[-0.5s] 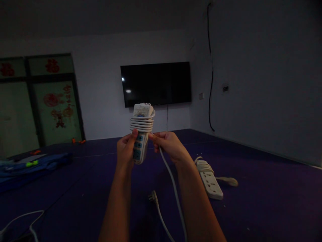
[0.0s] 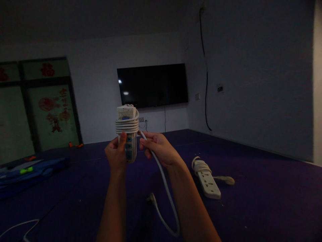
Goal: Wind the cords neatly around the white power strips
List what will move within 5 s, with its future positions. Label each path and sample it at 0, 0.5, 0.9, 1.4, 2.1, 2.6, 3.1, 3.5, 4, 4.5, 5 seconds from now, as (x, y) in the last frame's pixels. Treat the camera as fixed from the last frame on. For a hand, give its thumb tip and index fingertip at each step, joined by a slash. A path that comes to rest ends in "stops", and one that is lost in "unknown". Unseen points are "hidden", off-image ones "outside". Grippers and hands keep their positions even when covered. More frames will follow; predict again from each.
white power strip with blue sockets and cord: (128, 133) (122, 134) (121, 134) (122, 131) (149, 127) (144, 130) (139, 134) (137, 135) (136, 135) (129, 134) (129, 131)
left hand: (126, 132)/(129, 140) (124, 137)/(123, 140) (125, 137)/(123, 140) (131, 139)/(127, 143) (149, 143)/(143, 128) (138, 132)/(141, 133) (132, 135)/(140, 142) (130, 138)/(138, 144) (131, 138)/(138, 146) (129, 136)/(131, 145) (133, 137)/(122, 133)
right hand: (137, 140)/(133, 138) (125, 144)/(122, 142) (121, 143)/(121, 141) (126, 142)/(124, 136) (143, 130)/(144, 139) (138, 132)/(140, 137) (132, 138)/(136, 136) (129, 141)/(133, 137) (132, 138)/(135, 139) (142, 141)/(135, 144) (135, 138)/(132, 147)

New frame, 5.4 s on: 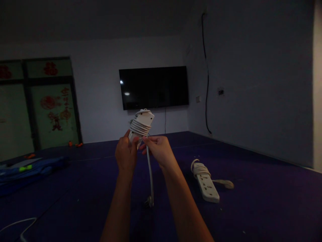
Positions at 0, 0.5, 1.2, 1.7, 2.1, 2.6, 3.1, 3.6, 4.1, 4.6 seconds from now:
white power strip with blue sockets and cord: (139, 130) (145, 129) (140, 128) (146, 131) (138, 134) (136, 135) (131, 134) (132, 134) (134, 133) (138, 131)
left hand: (138, 137)/(131, 130) (142, 141)/(135, 131) (137, 141)/(129, 132) (139, 136)/(140, 132) (132, 133)/(138, 136) (130, 133)/(139, 137) (124, 135)/(135, 138) (130, 137)/(131, 135) (138, 137)/(134, 133) (140, 138)/(131, 131)
right hand: (139, 135)/(139, 145) (140, 134)/(142, 144) (136, 134)/(137, 138) (147, 129)/(145, 136) (138, 134)/(138, 138) (135, 135)/(136, 137) (143, 142)/(140, 144) (139, 143)/(132, 143) (140, 140)/(137, 140) (137, 135)/(138, 142)

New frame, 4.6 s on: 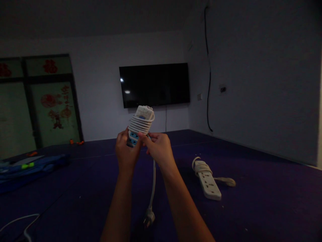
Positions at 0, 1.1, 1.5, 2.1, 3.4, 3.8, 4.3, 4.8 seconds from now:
white power strip with blue sockets and cord: (139, 128) (147, 133) (143, 134) (131, 132) (136, 128) (138, 128) (133, 128) (136, 127)
left hand: (142, 136)/(133, 128) (140, 131)/(148, 134) (136, 131)/(147, 136) (123, 130)/(136, 133) (139, 133)/(140, 132) (133, 133)/(139, 134) unknown
right hand: (138, 133)/(140, 139) (148, 129)/(150, 137) (146, 131)/(147, 136) (153, 134)/(148, 138) (141, 140)/(140, 146) (143, 139)/(139, 144) (137, 133)/(134, 137) (136, 138)/(135, 137)

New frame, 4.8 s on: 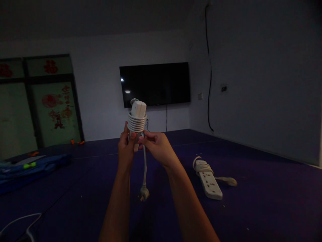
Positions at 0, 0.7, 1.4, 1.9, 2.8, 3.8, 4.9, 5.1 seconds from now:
white power strip with blue sockets and cord: (136, 126) (144, 126) (147, 129) (143, 133) (131, 131) (130, 131) (138, 127) (144, 126)
left hand: (137, 132)/(129, 122) (146, 137)/(137, 125) (142, 132)/(138, 126) (135, 129)/(147, 136) (124, 129)/(135, 139) (122, 130)/(132, 138) (142, 135)/(134, 135) (147, 137)/(137, 132)
right hand: (136, 137)/(135, 136) (143, 130)/(144, 139) (153, 124)/(154, 140) (145, 130)/(147, 140) (150, 136)/(149, 140) (138, 147)/(140, 152) (132, 136)/(142, 146) (139, 131)/(146, 144)

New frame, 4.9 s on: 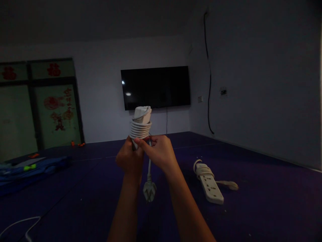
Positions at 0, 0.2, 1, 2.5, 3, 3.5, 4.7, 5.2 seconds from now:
white power strip with blue sockets and cord: (140, 130) (146, 129) (150, 136) (140, 133) (142, 133) (146, 130) (238, 173) (244, 180)
left hand: (143, 138)/(136, 138) (148, 140)/(139, 135) (145, 134)/(149, 143) (147, 138)/(131, 134) (137, 135)/(139, 131) (146, 138)/(141, 133) (150, 140)/(149, 139) (150, 140)/(149, 141)
right hand: (135, 139)/(143, 149) (141, 134)/(148, 147) (151, 134)/(156, 148) (146, 143)/(142, 139) (144, 138)/(146, 125) unknown

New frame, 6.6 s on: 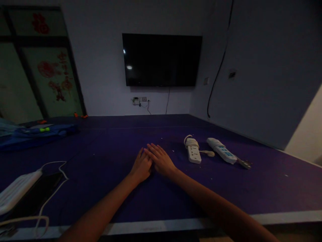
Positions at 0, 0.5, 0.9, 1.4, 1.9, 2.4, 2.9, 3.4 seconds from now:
left hand: (150, 166)/(155, 154) (156, 170)/(161, 162) (156, 173)/(160, 169) (154, 170)/(158, 165) (150, 166)/(154, 163) (150, 167)/(154, 165) stops
right hand: (154, 161)/(144, 151) (150, 163)/(144, 157) (151, 166)/(145, 161) (155, 164)/(146, 154) (155, 164)/(148, 155) (154, 165)/(150, 163) stops

